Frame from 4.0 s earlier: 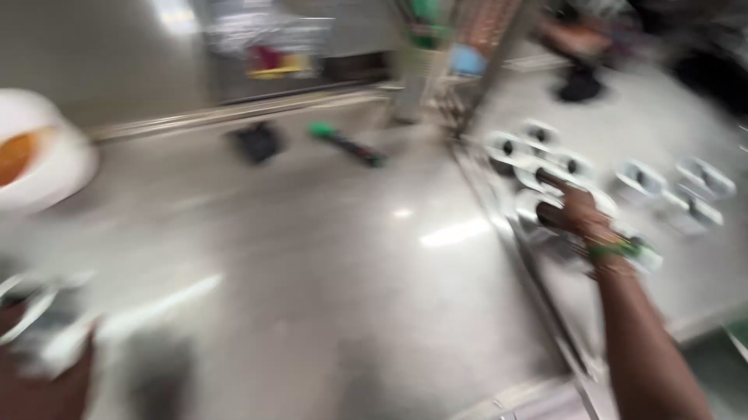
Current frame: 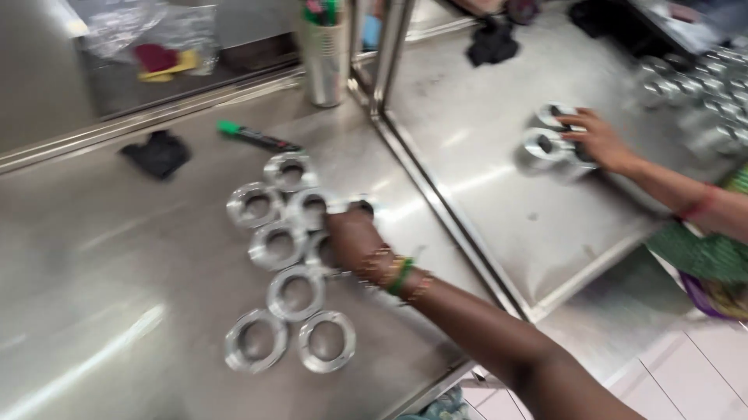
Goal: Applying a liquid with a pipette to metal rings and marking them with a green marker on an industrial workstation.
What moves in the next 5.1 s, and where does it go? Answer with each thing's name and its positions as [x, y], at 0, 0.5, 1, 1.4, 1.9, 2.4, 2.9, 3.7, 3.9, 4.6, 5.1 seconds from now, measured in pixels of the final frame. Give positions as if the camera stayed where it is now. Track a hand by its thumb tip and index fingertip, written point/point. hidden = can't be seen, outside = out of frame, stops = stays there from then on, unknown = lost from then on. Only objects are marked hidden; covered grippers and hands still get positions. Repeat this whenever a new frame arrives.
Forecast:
black marker with green end: [259, 138] [259, 138] [259, 138] [259, 138] [259, 138] [259, 138] [260, 116] [197, 188] [261, 299] [106, 348] [236, 288]
green marker cap: [228, 127] [228, 127] [228, 127] [228, 127] [228, 127] [228, 127] [233, 108] [154, 206] hidden hidden hidden
metal ring: [554, 118] [554, 118] [554, 118] [554, 118] [554, 118] [395, 149] [315, 186] stops
metal ring: hidden hidden hidden hidden hidden hidden hidden [462, 179] [462, 179] [474, 165] [349, 237]
bunch of metal rings: [559, 155] [517, 160] [507, 169] [388, 290] [324, 296] stops
bunch of metal rings: [333, 224] [300, 220] stops
right hand: [334, 245]/[333, 231] [492, 169]/[528, 148] [521, 171]/[515, 153] [403, 296]/[393, 279] [432, 140]/[433, 118] [414, 149]/[414, 102] [282, 123]/[294, 114] [220, 196]/[204, 180] [288, 290]/[266, 268] [466, 174]/[476, 171] [298, 283]/[288, 261]

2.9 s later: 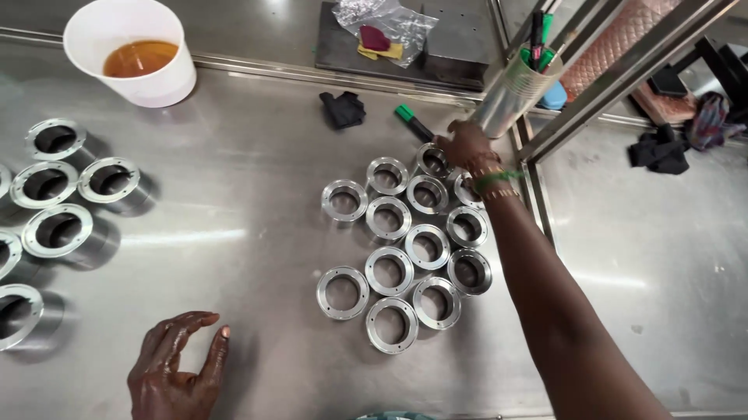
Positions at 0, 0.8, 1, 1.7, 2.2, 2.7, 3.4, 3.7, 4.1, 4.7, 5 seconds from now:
black marker with green end: [421, 127] [369, 156] [389, 257] [266, 236] [376, 239] [463, 211] [379, 175] [426, 155] [484, 140] [491, 130] [468, 166]
green marker cap: [404, 113] [333, 156] hidden hidden hidden [276, 274] [236, 227] [231, 233] [223, 240] stops
metal ring: hidden [615, 234] [615, 234] [594, 242] [505, 237] stops
left hand: [224, 334]/[215, 319] [324, 253]/[304, 211] [360, 266]/[351, 234] [284, 244]/[271, 253] [360, 268]/[344, 229] [318, 288]/[317, 263] [253, 210]/[233, 208] [251, 213]/[233, 210] stops
right hand: [437, 139]/[448, 136] [388, 168]/[382, 152] [420, 257]/[410, 233] [578, 249]/[589, 251] [428, 256]/[421, 238] [421, 198]/[408, 215] [356, 172]/[362, 186] [397, 151]/[401, 168] [450, 137]/[450, 148] [462, 136]/[462, 146] [441, 163]/[442, 178]

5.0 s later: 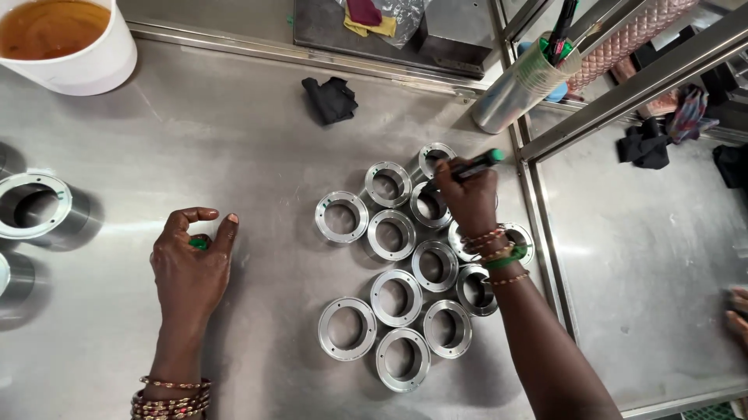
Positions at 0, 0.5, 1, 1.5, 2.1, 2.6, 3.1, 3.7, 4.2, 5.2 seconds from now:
black marker with green end: [467, 168] [445, 196] [441, 225] [383, 305] [435, 260] [466, 234] [504, 244] [519, 222] [508, 198] [567, 201]
green marker cap: [199, 243] [200, 238] [198, 233] [202, 232] stops
left hand: [233, 220]/[213, 221] [235, 218]/[216, 217] [231, 212]/[212, 212] [233, 209]/[217, 211] [238, 206]/[223, 212] [242, 206]/[228, 213] stops
right hand: [440, 165]/[440, 181] [413, 194]/[410, 200] [404, 223]/[402, 235] [336, 307]/[340, 314] [399, 254]/[401, 263] [440, 226]/[442, 231] [464, 232]/[459, 242] [493, 211]/[488, 224] [481, 194]/[479, 206] [538, 187]/[531, 204]

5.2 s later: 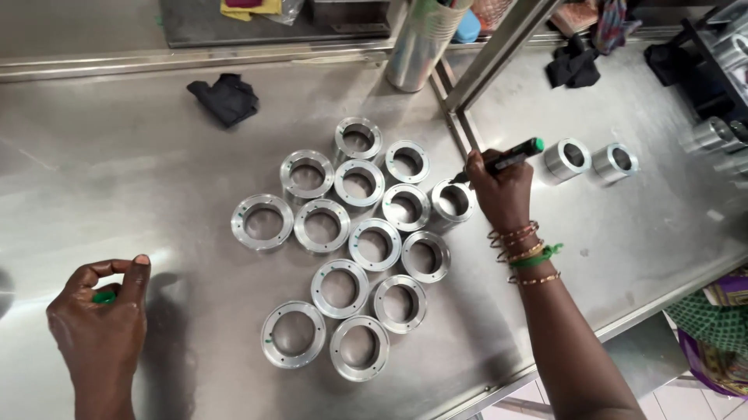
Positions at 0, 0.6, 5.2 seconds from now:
black marker with green end: [503, 160] [499, 187] [694, 170]
green marker cap: [104, 296] [94, 373] hidden
left hand: [146, 262]/[134, 274] [135, 315]/[123, 327] unknown
right hand: [470, 151]/[468, 171] [464, 179]/[462, 197] [676, 161]/[685, 157]

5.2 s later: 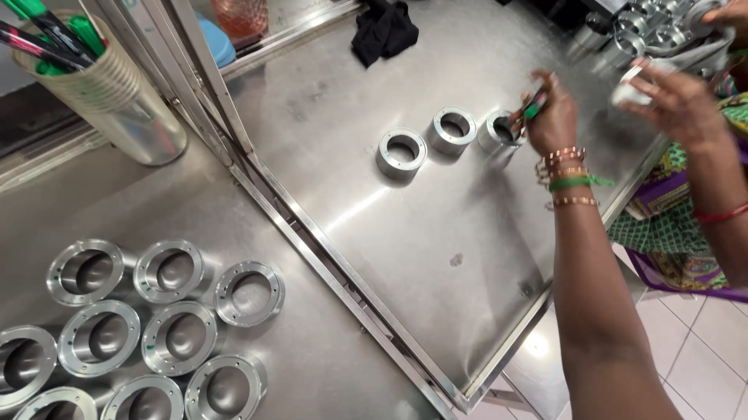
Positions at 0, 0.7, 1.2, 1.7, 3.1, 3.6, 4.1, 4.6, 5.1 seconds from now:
black marker with green end: [534, 106] [421, 140] [393, 271] outside outside stops
bunch of metal rings: [453, 138] [421, 156] [390, 259] outside hidden outside stops
right hand: [522, 94]/[531, 83] [397, 163]/[427, 114] [403, 268]/[404, 223] outside outside [237, 226]/[244, 218] [121, 155]/[88, 120] outside outside

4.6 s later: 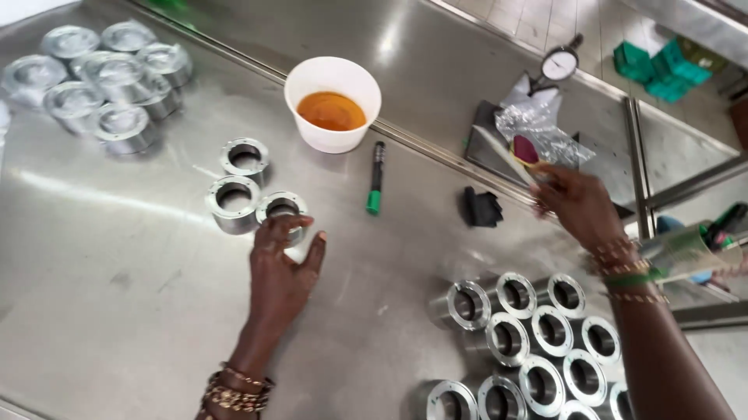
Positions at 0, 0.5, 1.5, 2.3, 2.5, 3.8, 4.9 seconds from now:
plastic pipette: [508, 157] [369, 119] [444, 98] [506, 374] [505, 369] [547, 385] [587, 402]
metal ring: [451, 404] [451, 404] [451, 404] [451, 404] [451, 404] [468, 388] [371, 393]
left hand: [322, 238]/[308, 220] [320, 232]/[307, 220] [306, 210]/[297, 204] [305, 240]/[298, 245] [295, 260]/[292, 260] outside/[466, 344] outside/[456, 345]
right hand: [536, 186]/[536, 173] [395, 112]/[398, 112] [489, 101]/[491, 98] [569, 366]/[557, 359] [562, 363]/[551, 356] [604, 381]/[593, 369] [652, 402]/[639, 390]

